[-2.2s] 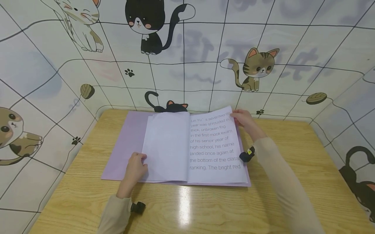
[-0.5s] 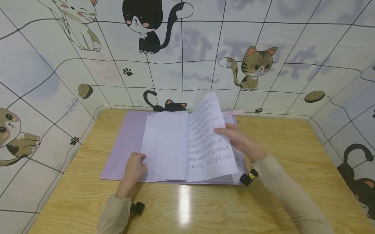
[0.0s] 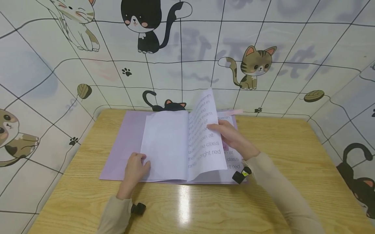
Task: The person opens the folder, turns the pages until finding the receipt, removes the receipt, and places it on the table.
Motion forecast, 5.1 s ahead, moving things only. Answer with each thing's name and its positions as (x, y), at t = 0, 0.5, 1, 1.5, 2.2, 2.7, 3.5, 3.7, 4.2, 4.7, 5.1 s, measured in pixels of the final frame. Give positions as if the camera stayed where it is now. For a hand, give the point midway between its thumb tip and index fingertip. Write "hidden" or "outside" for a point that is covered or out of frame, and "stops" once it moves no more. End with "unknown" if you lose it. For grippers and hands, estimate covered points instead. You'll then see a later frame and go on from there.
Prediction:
white page with printed text: (205, 138) (199, 136) (193, 135) (188, 134) (177, 138) (171, 139) (166, 142) stops
left hand: (148, 161) (160, 159) (178, 167) (183, 166) (169, 159) (159, 159) (150, 162) (149, 162) (148, 163) (148, 163) (152, 165)
right hand: (208, 125) (199, 122) (193, 122) (187, 125) (186, 127) (192, 127) (206, 126) (210, 126) (219, 125) (223, 127) (224, 129)

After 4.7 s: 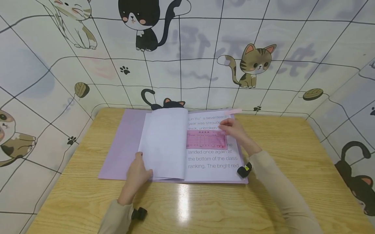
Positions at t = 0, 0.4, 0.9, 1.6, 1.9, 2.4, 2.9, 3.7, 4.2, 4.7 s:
pink paper receipt: (206, 140) (206, 140) (206, 141) (206, 140) (205, 139) (207, 142) (208, 145) (224, 144) (233, 144) (249, 145)
right hand: (223, 125) (223, 127) (221, 132) (220, 133) (219, 132) (219, 133) (221, 137) (234, 135) (242, 135) (259, 137)

